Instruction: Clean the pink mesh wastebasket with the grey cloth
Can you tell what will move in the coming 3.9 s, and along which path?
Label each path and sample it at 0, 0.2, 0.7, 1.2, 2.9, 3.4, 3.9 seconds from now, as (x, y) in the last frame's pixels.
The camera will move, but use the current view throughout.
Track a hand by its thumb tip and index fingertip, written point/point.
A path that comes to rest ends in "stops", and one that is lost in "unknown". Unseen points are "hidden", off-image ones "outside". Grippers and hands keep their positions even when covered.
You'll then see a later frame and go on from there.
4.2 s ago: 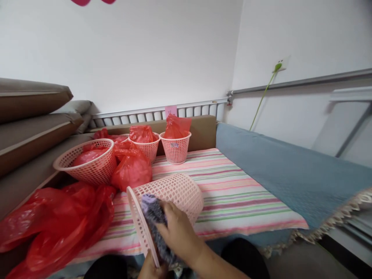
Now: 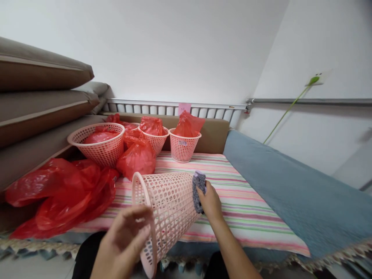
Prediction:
pink mesh wastebasket: (166, 213) (163, 209) (171, 194) (169, 206) (168, 208) (167, 209) (168, 207)
grey cloth: (199, 191) (196, 190) (152, 204) (205, 191) stops
right hand: (199, 186)/(200, 182) (197, 186)/(199, 181) (154, 217)/(151, 198) (206, 186)/(209, 182) (203, 184)/(206, 180) stops

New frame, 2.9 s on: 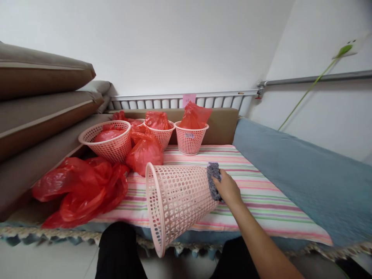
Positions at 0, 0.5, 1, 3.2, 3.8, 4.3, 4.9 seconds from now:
pink mesh wastebasket: (179, 200) (178, 201) (179, 198) (179, 204) (185, 192) stops
grey cloth: (214, 181) (214, 182) (214, 181) (214, 184) (160, 200) (218, 183) (158, 199)
right hand: (214, 176)/(217, 172) (214, 176)/(217, 172) (214, 176)/(217, 172) (217, 179)/(219, 172) (168, 204)/(165, 191) (218, 177)/(221, 173) (160, 200)/(160, 189)

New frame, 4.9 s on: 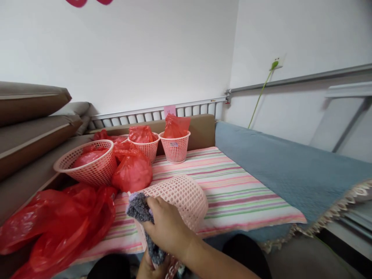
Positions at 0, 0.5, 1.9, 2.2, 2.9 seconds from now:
pink mesh wastebasket: (173, 204) (171, 218) hidden hidden (172, 222)
grey cloth: (144, 218) (203, 188) (199, 188) (151, 211) (204, 186)
left hand: (170, 250)/(169, 244) (175, 253)/(170, 226) unknown
right hand: (145, 218)/(145, 207) (203, 183)/(204, 177) (197, 183)/(198, 177) (154, 206)/(154, 198) (203, 181)/(205, 176)

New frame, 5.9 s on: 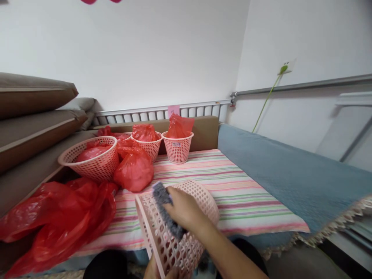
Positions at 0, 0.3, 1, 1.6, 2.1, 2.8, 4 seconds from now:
pink mesh wastebasket: hidden (178, 220) (182, 213) (183, 216) (181, 215) (176, 215) (180, 218)
grey cloth: (166, 208) (208, 189) (161, 210) (216, 188) (216, 190) (208, 196) (214, 188)
right hand: (167, 201)/(166, 195) (205, 182)/(208, 178) (160, 209)/(160, 199) (213, 181)/(216, 180) (213, 183)/(216, 182) (208, 190)/(209, 184) (213, 183)/(216, 179)

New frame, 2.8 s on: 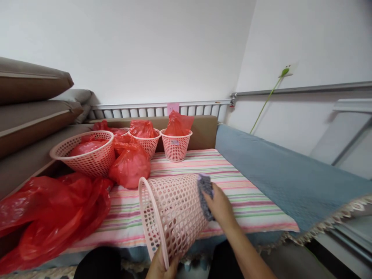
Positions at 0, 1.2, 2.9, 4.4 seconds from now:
pink mesh wastebasket: (173, 214) (176, 217) (171, 202) (166, 219)
grey cloth: (205, 196) (211, 188) (149, 218) (180, 193)
left hand: (184, 251)/(187, 233) (183, 268)/(184, 239) (175, 235)/(176, 228) (176, 259)/(180, 237)
right hand: (206, 190)/(207, 184) (211, 183)/(214, 179) (153, 220)/(151, 204) (180, 188)/(181, 181)

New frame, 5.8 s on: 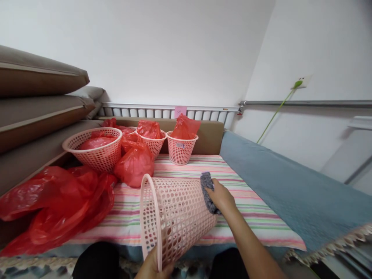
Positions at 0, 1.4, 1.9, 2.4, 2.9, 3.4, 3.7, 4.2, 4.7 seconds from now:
grey cloth: (208, 191) (209, 193) (162, 208) (213, 197) (175, 203) (206, 192) (210, 194) (198, 198) (197, 199)
left hand: (176, 261)/(179, 231) (173, 245)/(169, 216) (177, 252)/(181, 236) (179, 258)/(178, 221) (181, 249)/(183, 231) (182, 261)/(181, 229) (181, 247)/(175, 215) (181, 250)/(180, 225) (180, 254)/(182, 226)
right hand: (208, 186)/(210, 183) (208, 187)/(209, 184) (160, 204)/(161, 192) (211, 191)/(214, 188) (174, 200)/(175, 191) (204, 187)/(206, 182) (209, 189)/(211, 185) (198, 194)/(199, 185) (196, 193)/(196, 185)

